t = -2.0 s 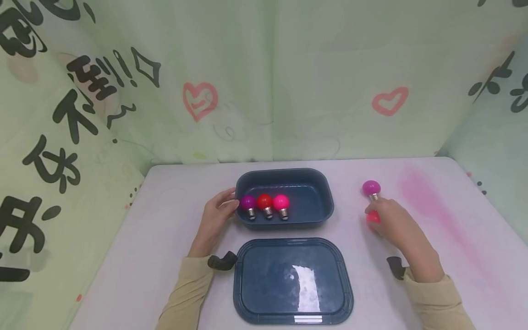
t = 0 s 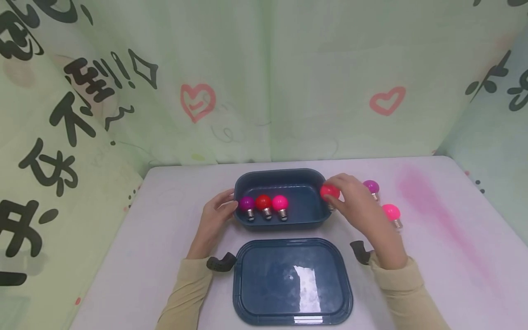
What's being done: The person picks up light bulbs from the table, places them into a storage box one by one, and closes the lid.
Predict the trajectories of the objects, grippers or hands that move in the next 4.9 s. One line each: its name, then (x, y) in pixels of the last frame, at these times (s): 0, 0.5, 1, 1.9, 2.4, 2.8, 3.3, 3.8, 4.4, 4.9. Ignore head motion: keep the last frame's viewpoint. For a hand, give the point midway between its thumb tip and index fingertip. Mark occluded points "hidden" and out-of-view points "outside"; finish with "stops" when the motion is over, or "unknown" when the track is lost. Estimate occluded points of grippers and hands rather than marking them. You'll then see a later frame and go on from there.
coral-red light bulb: (330, 194) (315, 197) (305, 200) (299, 203) stops
right hand: (330, 194) (316, 194) (307, 198) (300, 201) (304, 198) (320, 193) (345, 194) (365, 199) (380, 207) (387, 211)

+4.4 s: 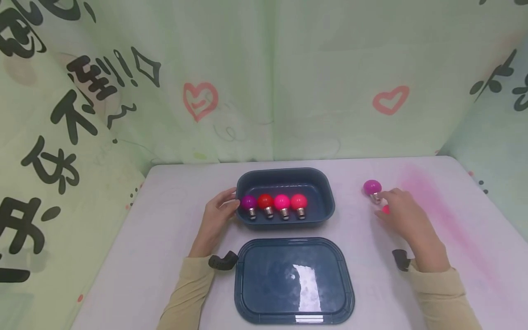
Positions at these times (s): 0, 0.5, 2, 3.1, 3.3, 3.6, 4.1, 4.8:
bright pink light bulb: (386, 210) (388, 212) (347, 191) (324, 185) (320, 185) (314, 184) (310, 184) (306, 186)
right hand: (382, 206) (389, 211) (347, 189) (325, 184) (321, 184) (316, 183) (313, 183) (311, 183)

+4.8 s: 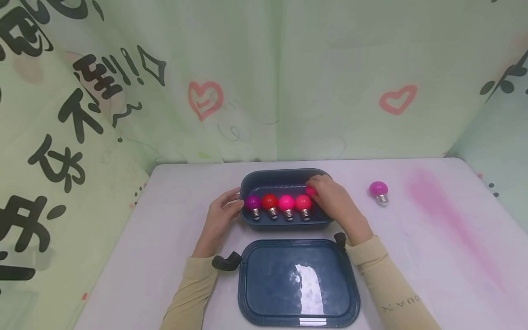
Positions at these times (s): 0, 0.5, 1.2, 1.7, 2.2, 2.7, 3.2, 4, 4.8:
purple light bulb: (380, 192) (380, 192) (380, 192) (377, 191) (375, 191) (376, 190) (376, 192) (375, 193) (351, 182)
right hand: (316, 189) (324, 188) (350, 188) (368, 189) (375, 192) (378, 191) (378, 193) (377, 193) (355, 183)

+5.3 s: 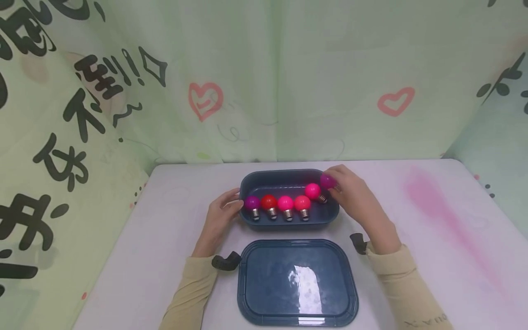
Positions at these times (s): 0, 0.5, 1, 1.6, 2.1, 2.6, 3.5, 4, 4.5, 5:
purple light bulb: (328, 182) (311, 183) (301, 185) (297, 184) (293, 185) stops
left hand: (250, 195) (250, 195) (250, 194) (251, 193) (251, 193) (250, 194) (248, 195) (241, 199) (237, 208) (237, 223)
right hand: (333, 183) (315, 185) (306, 186) (301, 185) (299, 185) (298, 187) (303, 186) (317, 192) (333, 203) (344, 217)

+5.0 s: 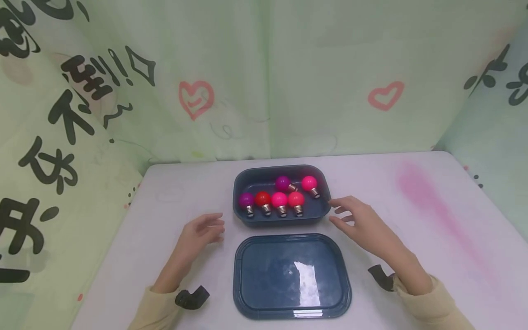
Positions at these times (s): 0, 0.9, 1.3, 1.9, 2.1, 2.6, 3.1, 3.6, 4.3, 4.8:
dark blue box lid: (292, 275) (292, 275) (292, 275) (292, 275) (292, 275) (291, 272) (289, 264) (288, 255) (290, 250) (290, 245)
left hand: (231, 221) (236, 244) (239, 251) (242, 257) (243, 258) (242, 255) (236, 249) (236, 240) (236, 234) (237, 231)
right hand: (337, 211) (342, 240) (341, 246) (343, 254) (343, 253) (344, 250) (344, 241) (345, 233) (347, 221) (348, 222)

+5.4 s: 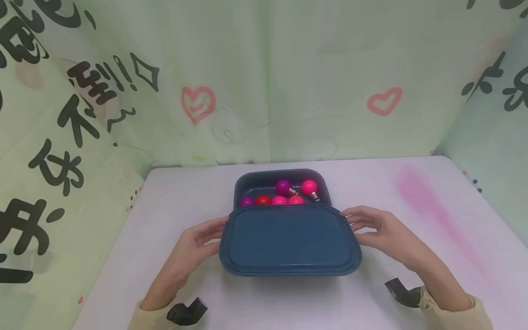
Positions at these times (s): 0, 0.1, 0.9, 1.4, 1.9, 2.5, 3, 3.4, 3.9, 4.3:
dark blue box lid: (290, 239) (289, 237) (291, 216) (288, 209) (283, 214) (285, 220) (285, 220) (284, 216) (281, 205) (283, 201)
left hand: (236, 229) (236, 228) (238, 220) (236, 219) (235, 221) (237, 220) (240, 218) (239, 215) (240, 205) (242, 201)
right hand: (348, 225) (348, 224) (350, 216) (349, 218) (345, 222) (343, 216) (341, 215) (337, 212) (333, 202) (332, 196)

